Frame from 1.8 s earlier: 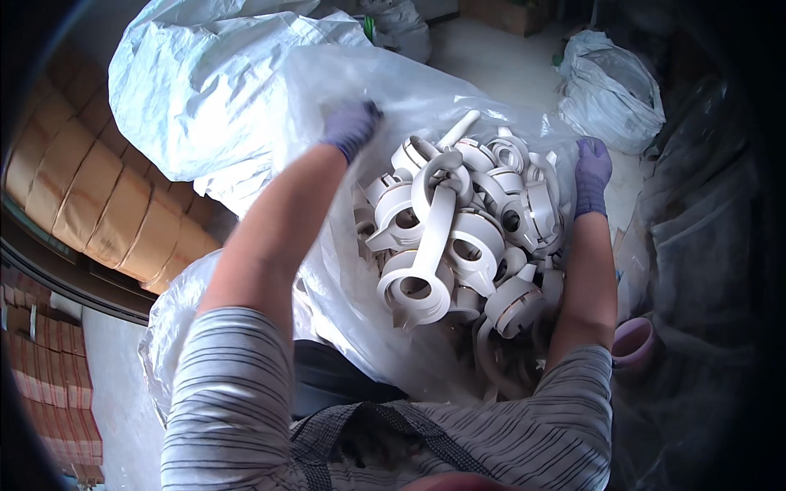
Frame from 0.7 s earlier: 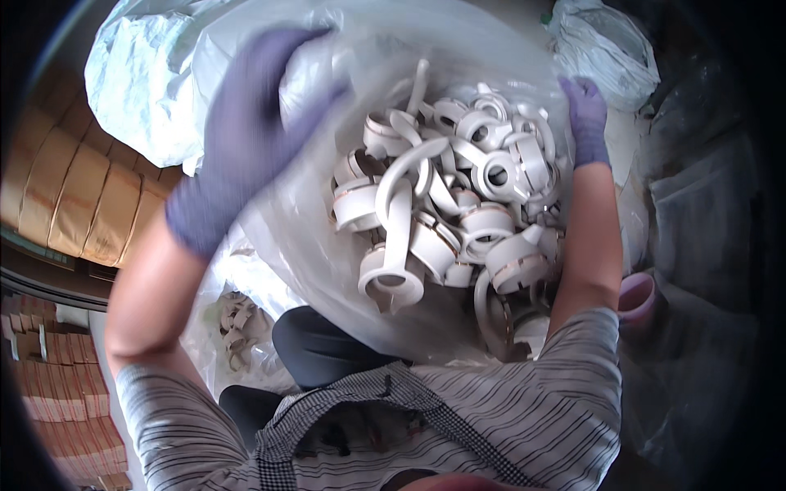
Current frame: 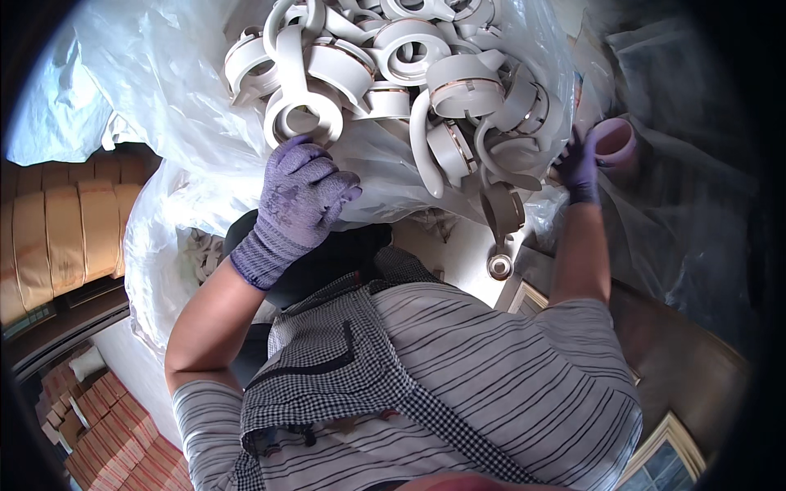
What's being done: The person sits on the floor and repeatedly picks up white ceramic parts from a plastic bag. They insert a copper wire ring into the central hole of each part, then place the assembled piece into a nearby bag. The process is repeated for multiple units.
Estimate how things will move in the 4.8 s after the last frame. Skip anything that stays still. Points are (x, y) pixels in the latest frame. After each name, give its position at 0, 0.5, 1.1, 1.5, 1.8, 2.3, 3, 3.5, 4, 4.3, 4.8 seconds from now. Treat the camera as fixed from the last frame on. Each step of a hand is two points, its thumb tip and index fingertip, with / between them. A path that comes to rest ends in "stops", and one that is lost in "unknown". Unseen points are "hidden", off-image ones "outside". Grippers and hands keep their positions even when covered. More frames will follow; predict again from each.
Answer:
clear plastic bag full of white ringed parts: (362, 104) (385, 81) (349, 142) (249, 59) stops
white woven sack with clear plastic liner: (190, 245) (190, 245) (190, 245) (190, 245) (190, 245) (190, 245) (190, 245) (190, 245) (204, 288) (213, 267) (161, 314)
left hand: (345, 198)/(354, 186) (174, 138)/(180, 131) (77, 265)/(68, 232) (118, 324)/(86, 302) (160, 323)/(121, 306) (350, 383)/(341, 364) (311, 365)/(299, 348) (275, 370)/(262, 361) (210, 344)/(195, 376) (197, 344)/(206, 339) (160, 402)/(156, 387)
right hand: (586, 128)/(565, 123) (615, 40)/(601, 25) (686, 136)/(670, 116) (486, 246)/(511, 228) (483, 219)/(487, 209) unknown

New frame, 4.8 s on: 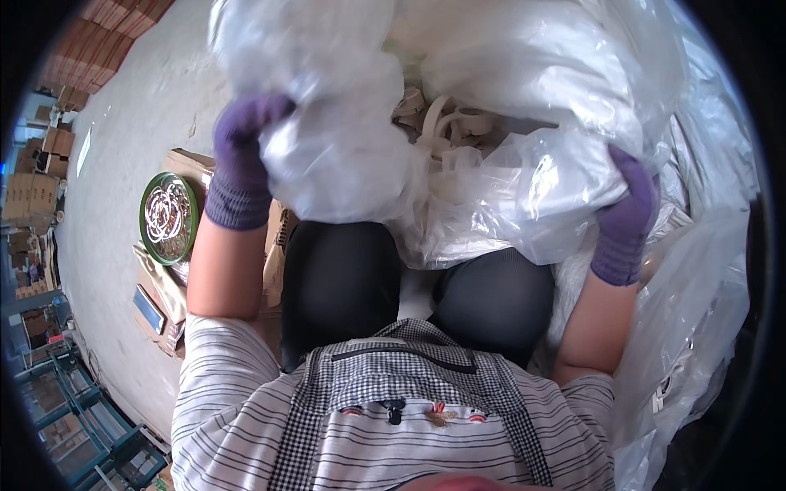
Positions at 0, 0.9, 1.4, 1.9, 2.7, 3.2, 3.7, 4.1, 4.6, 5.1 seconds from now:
white woven sack with clear plastic liner: (448, 129) (388, 120) (457, 82) (497, 80) (459, 104) (449, 133) (451, 136) (446, 146) (451, 147) (451, 155)
left hand: (232, 102)/(275, 95) (257, 115)/(268, 114) (370, 83)/(366, 61) (451, 118)/(442, 76) (351, 190)/(346, 176) (291, 120)/(227, 90) (376, 181)/(375, 163) (397, 179)/(399, 161) (404, 200)/(401, 188) (363, 249)/(379, 240)
right hand: (616, 156)/(606, 132) (564, 139)/(588, 146) outside (511, 110)/(487, 107) (510, 6)/(526, 3) (400, 186)/(403, 170) (484, 215)/(484, 206) (467, 180)/(473, 168) (445, 241)/(424, 201) (446, 266)/(430, 254)

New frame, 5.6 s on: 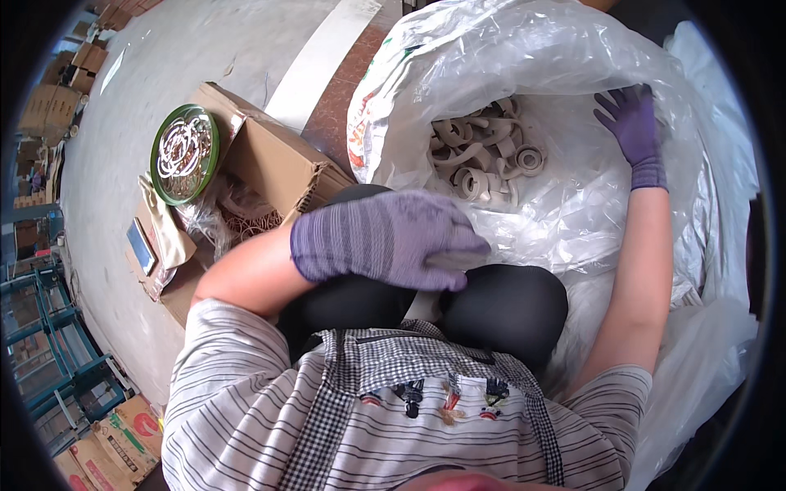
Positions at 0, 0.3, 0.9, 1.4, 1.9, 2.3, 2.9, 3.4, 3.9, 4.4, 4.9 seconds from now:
bunch of copper rings: hidden hidden hidden hidden hidden hidden hidden (262, 237) (261, 244) (357, 310) (531, 298)
left hand: (456, 283)/(482, 245) (456, 280)/(477, 241) (248, 230)/(247, 225) (309, 213)/(295, 219) (323, 226)/(316, 214) (300, 230)/(291, 226) (298, 242)/(304, 236) (270, 250)/(265, 234) (266, 253)/(261, 234) (332, 349)/(367, 280) (289, 345)/(299, 316)
right hand: (632, 83)/(608, 74) (502, 206)/(501, 192) (547, 188)/(541, 183) (479, 259)/(479, 229) (467, 257)/(466, 228) (464, 257)/(463, 230) (466, 241)/(470, 217) (464, 248)/(464, 215) (463, 254)/(464, 220) (345, 302)/(372, 206) (577, 283)/(556, 223)

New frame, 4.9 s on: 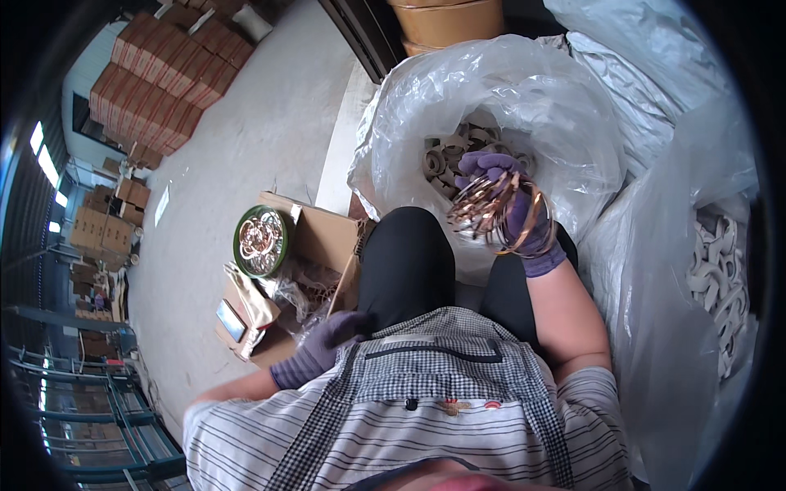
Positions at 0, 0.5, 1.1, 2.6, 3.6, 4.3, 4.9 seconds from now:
bunch of copper rings: (497, 211) (485, 225) (580, 226) (593, 295) (608, 280) (599, 321) (585, 319)
white jug top with handle: hidden hidden hidden (539, 254) (535, 242) stops
left hand: (362, 342)/(367, 318) (429, 298)/(408, 230) (470, 245)/(471, 194) (498, 319)/(537, 299) (507, 215)/(517, 222) (507, 212)/(519, 231) (518, 216)/(530, 234)
right hand: (514, 182)/(484, 161) (455, 199)/(435, 200) (584, 185)/(577, 168) (575, 254)/(571, 243) (641, 255)/(621, 231) (597, 290)/(606, 275) (597, 284)/(596, 264)

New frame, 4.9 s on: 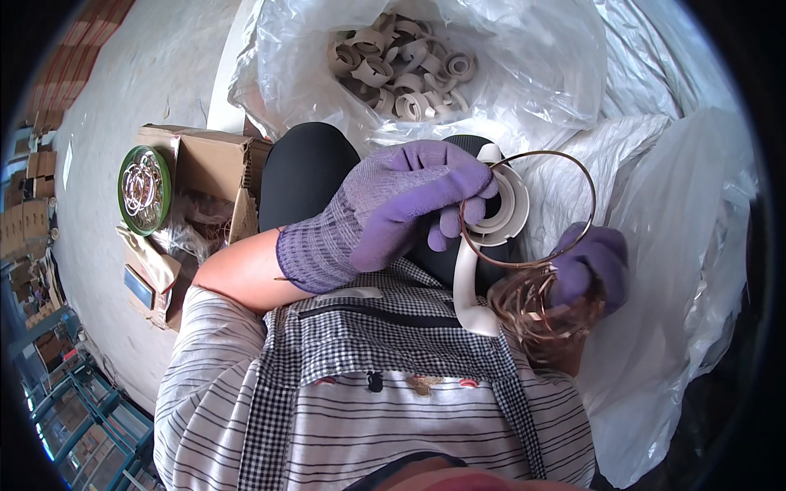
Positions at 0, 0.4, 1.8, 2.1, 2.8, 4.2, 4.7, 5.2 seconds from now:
bunch of copper rings: (544, 313) (578, 312) (585, 299) (578, 305) (565, 308) (524, 287) stops
white jug top with handle: (489, 206) (488, 208) (496, 205) (501, 207) (505, 206) (494, 215) stops
single copper ring: (528, 209) (530, 221) (527, 215) (529, 206) (540, 196) (498, 212) stops
left hand: (465, 167)/(482, 194) (477, 162)/(497, 201) (465, 181)/(485, 196) (466, 177)/(486, 193) (476, 196)/(492, 202) (477, 168)/(480, 165) (475, 175)/(489, 165) (476, 172)/(488, 164)
right hand: (567, 271)/(568, 239) (594, 222)/(598, 197) (600, 226)/(593, 167) (583, 232)/(580, 176) (546, 243)/(538, 219) (509, 240)/(522, 201) (496, 262)/(527, 205) (505, 250)/(526, 203)

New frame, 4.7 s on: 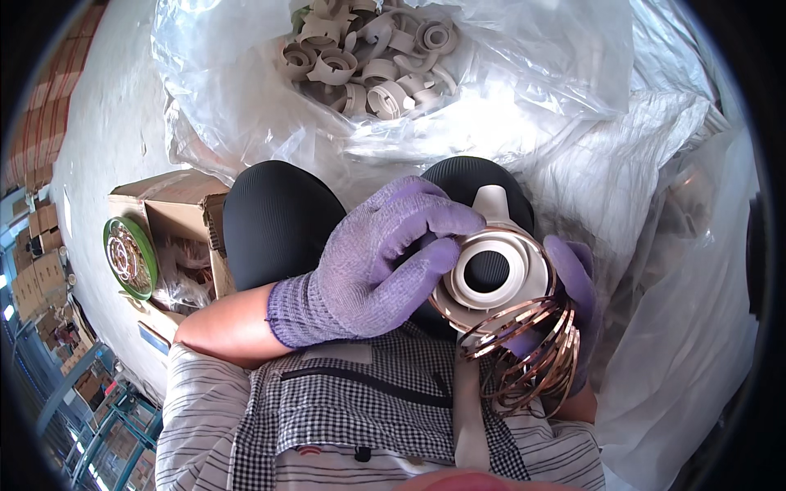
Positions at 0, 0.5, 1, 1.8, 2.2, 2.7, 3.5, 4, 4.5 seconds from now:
bunch of copper rings: (526, 354) (526, 350) (526, 347) (527, 331) (515, 327) (505, 305) (506, 391) (473, 325) (539, 335)
white jug top with handle: (489, 276) (490, 275) (492, 274) (493, 268) (480, 262) (463, 237) (477, 320) hidden hidden
single copper ring: (491, 273) (495, 270) (494, 269) (493, 268) (480, 262) (463, 237) (453, 318) hidden hidden
left hand: (451, 250)/(475, 223) (453, 243)/(473, 219) (453, 294)/(482, 225) (458, 321)/(490, 210) (460, 324)/(483, 208) (460, 279)/(475, 182) (416, 310)/(465, 242) unknown
right hand: (493, 325)/(534, 243) (504, 309)/(534, 235) (504, 307)/(527, 236) (509, 291)/(522, 219) (503, 264)/(507, 215) (486, 252)/(496, 181) (503, 331)/(560, 283) (494, 291)/(489, 245) (538, 285)/(517, 263)

